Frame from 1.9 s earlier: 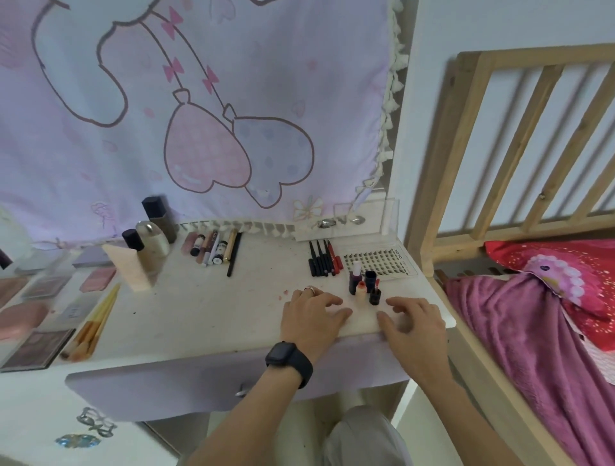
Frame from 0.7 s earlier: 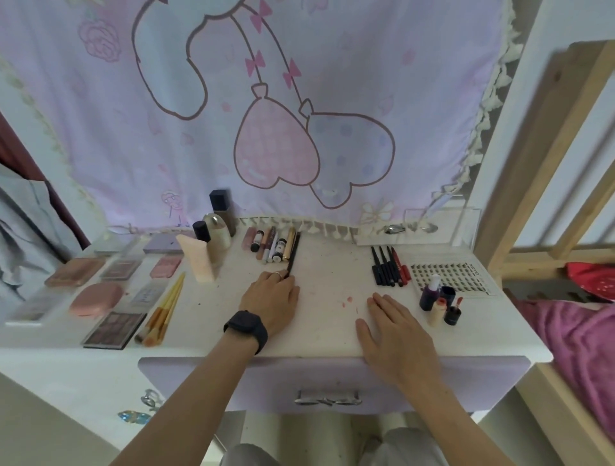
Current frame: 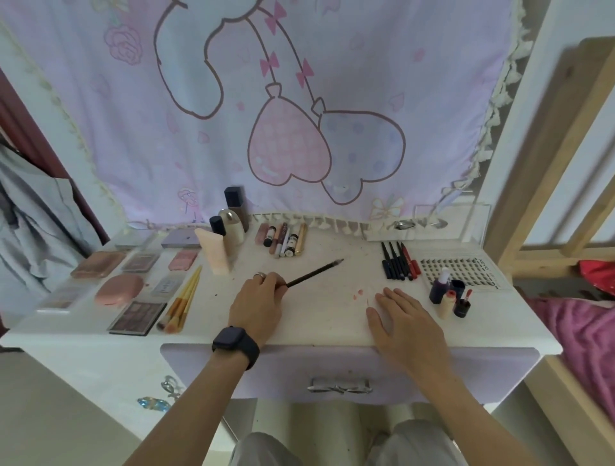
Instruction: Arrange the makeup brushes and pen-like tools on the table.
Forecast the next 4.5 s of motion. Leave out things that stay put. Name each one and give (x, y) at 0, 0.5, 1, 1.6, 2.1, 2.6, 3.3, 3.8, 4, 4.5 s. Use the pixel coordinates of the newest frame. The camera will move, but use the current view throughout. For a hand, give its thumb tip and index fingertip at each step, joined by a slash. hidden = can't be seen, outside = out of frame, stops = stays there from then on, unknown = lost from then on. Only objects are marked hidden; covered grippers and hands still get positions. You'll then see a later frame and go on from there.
long black makeup pencil: (311, 275) (316, 308) (304, 340) (316, 299) (354, 266) (358, 261) (360, 256) (355, 255) (357, 252) (366, 255)
small clear pencil cap: (339, 261) (357, 312) (360, 336) (446, 303) (507, 279) (492, 284) (373, 274) (369, 268) hidden hidden
left hand: (282, 281)/(282, 281) (285, 311)/(291, 304) (326, 329)/(329, 345) (321, 282)/(325, 276) (364, 250)/(357, 253) (369, 254)/(356, 249) (357, 264)/(363, 258) (356, 271)/(362, 259) (364, 273)/(365, 266) (372, 270)/(374, 264)
right hand: (371, 308)/(380, 292) (364, 297)/(358, 329) (365, 321)/(381, 356) (434, 323)/(434, 317) (507, 284)/(506, 281) (493, 288)/(492, 287) (374, 275)/(374, 272) (370, 285)/(376, 282) (386, 317)/(388, 311) (387, 321)/(389, 313)

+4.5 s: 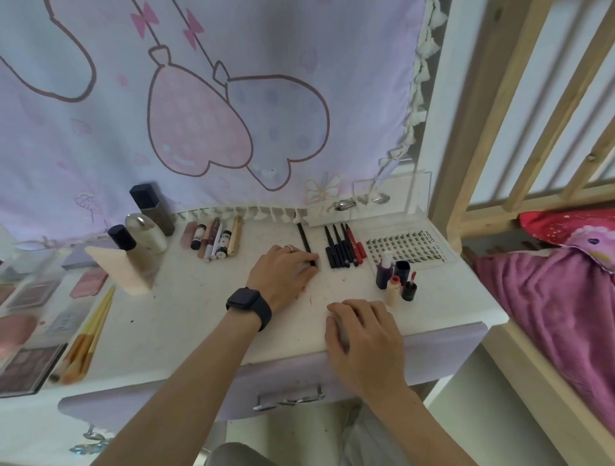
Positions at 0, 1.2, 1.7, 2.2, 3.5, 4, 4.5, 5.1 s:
gold mascara tube: (234, 240) (234, 240) (234, 240) (238, 243) (273, 311) (276, 299) (275, 306) (269, 297)
mascara wand with gold cap: hidden hidden hidden hidden (257, 274) (299, 296) (294, 305) (301, 292)
left hand: (313, 262)/(316, 253) (323, 262)/(319, 252) (259, 264)/(258, 248) (246, 265)/(238, 260) (254, 282)/(265, 278) (276, 293)/(278, 300) (264, 285)/(267, 323) (268, 298)/(270, 290)
right hand: (332, 319)/(334, 309) (333, 320)/(334, 311) (330, 324)/(332, 316) (331, 324)/(333, 314) (283, 300)/(283, 311) (307, 278)/(312, 309) (293, 288)/(308, 321) (304, 294)/(299, 283)

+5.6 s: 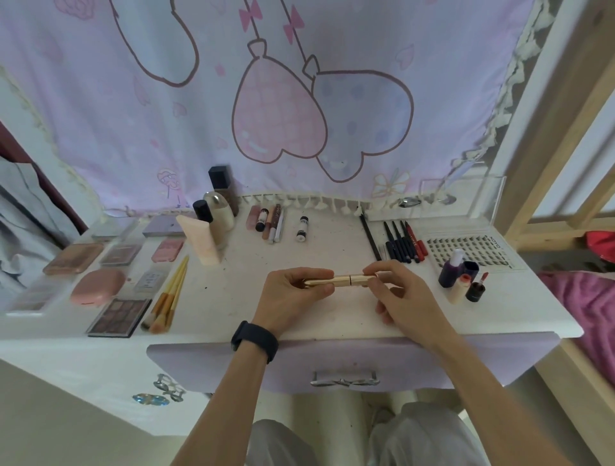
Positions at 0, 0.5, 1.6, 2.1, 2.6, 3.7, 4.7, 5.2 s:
gold mascara tube: (329, 282) (332, 283) (329, 282) (330, 279) (330, 278) (313, 281) (296, 249) (337, 247)
mascara wand with gold cap: (363, 281) (366, 283) (366, 281) (370, 277) (373, 277) (381, 258) (412, 227) (394, 264)
left hand: (331, 287)/(331, 273) (330, 285)/(332, 274) (325, 279)/(329, 270) (323, 275)/(327, 269) (316, 258)/(328, 272) (308, 267)/(325, 286) (289, 253)/(306, 254) (341, 244)/(337, 244)
right hand: (372, 279)/(365, 274) (367, 287)/(364, 272) (369, 287)/(367, 272) (375, 275)/(371, 265) (377, 272)/(367, 270) (387, 258)/(375, 253) (437, 221)/(424, 233) (392, 271)/(391, 267)

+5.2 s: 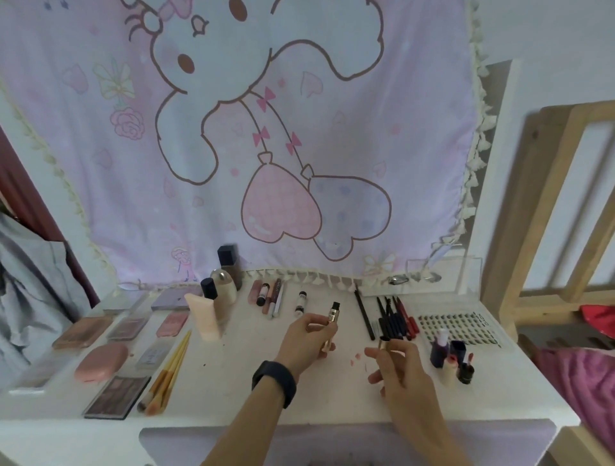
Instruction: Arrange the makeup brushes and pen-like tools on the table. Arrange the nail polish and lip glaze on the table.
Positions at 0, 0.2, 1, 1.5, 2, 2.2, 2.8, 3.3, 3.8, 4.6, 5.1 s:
gold mascara tube: (331, 325) (342, 319) (363, 323) stops
mascara wand with gold cap: (383, 343) (388, 343) (389, 346) (387, 347) (381, 346) (378, 350) (348, 323) (356, 327) (347, 326) stops
white lip glaze bottle: (301, 304) (301, 304) (301, 304) (301, 304) (301, 304) (301, 304) (301, 304) (301, 304) (304, 299) (300, 305) (308, 359)
lip glaze applicator cap: hidden hidden hidden hidden hidden hidden hidden hidden hidden (307, 295) (295, 348)
left hand: (334, 322)/(331, 321) (348, 311)/(341, 315) (366, 312)/(359, 324) (368, 313)/(361, 323) (370, 341)/(377, 339) (379, 357)/(380, 351) (354, 316)/(346, 330) (365, 318)/(352, 333) (325, 309)/(322, 314) (300, 312)/(297, 311) (319, 368)/(309, 343)
right hand: (381, 350)/(380, 347) (384, 348)/(384, 345) (384, 354)/(387, 349) (382, 354)/(386, 349) (378, 354)/(384, 349) (374, 357)/(384, 353) (367, 381)/(369, 373) (367, 381)/(369, 374) (367, 383)/(370, 374) (368, 383)/(370, 375) (371, 386)/(369, 375)

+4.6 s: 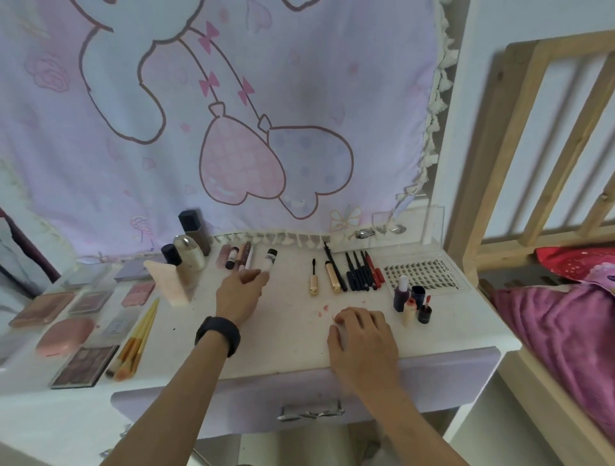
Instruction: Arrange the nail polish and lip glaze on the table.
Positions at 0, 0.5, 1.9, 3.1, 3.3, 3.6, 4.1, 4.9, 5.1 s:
white lip glaze bottle: (267, 264) (268, 318) (318, 305) (308, 306) (306, 307) stops
lip glaze applicator cap: (272, 254) (254, 306) (335, 304) (329, 304) (324, 307) (324, 304) (325, 305) (329, 301) (334, 300)
left hand: (266, 271)/(263, 270) (281, 320)/(271, 298) (312, 302)/(315, 298) (311, 297)/(312, 298) (311, 299)/(311, 299) (309, 299)/(311, 299) (306, 296)/(310, 300) (300, 298)/(310, 304) (298, 298)/(308, 306)
right hand: (334, 331)/(336, 324) (334, 333)/(333, 323) (332, 300)/(328, 298) (324, 303)/(325, 295) (326, 294)/(321, 307) (326, 294)/(322, 300) (330, 300)/(324, 301) (333, 297)/(326, 293) (336, 300)/(329, 291)

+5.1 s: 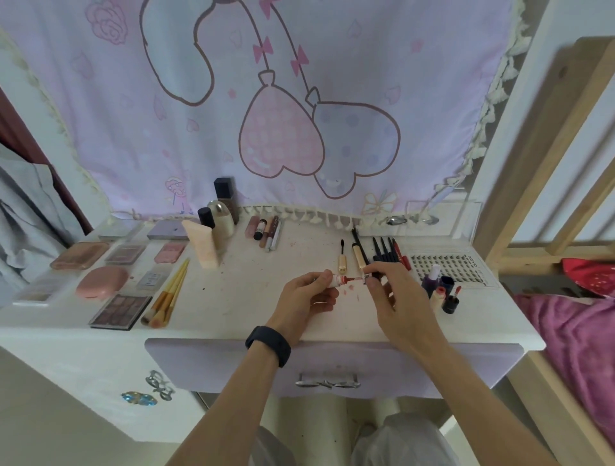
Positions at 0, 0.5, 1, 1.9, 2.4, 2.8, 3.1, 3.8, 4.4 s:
white lip glaze bottle: (335, 281) (346, 281) (343, 273) (444, 312) (445, 318) stops
lip glaze applicator cap: (369, 278) (381, 283) (409, 283) (489, 323) (459, 317) stops
left hand: (331, 273)/(339, 282) (342, 272)/(350, 281) (343, 273)/(351, 273) (450, 315)/(443, 305) (452, 322)/(435, 314) (449, 322)/(432, 314) (447, 323)/(431, 313) (329, 308)/(331, 301) (280, 263)/(280, 244)
right hand: (370, 279)/(363, 270) (385, 289)/(376, 278) (409, 290)/(405, 274) (480, 329)/(491, 321) (455, 324)/(461, 318) (454, 327)/(462, 321) (456, 328)/(463, 319) (390, 352)/(384, 343) (297, 314)/(294, 302)

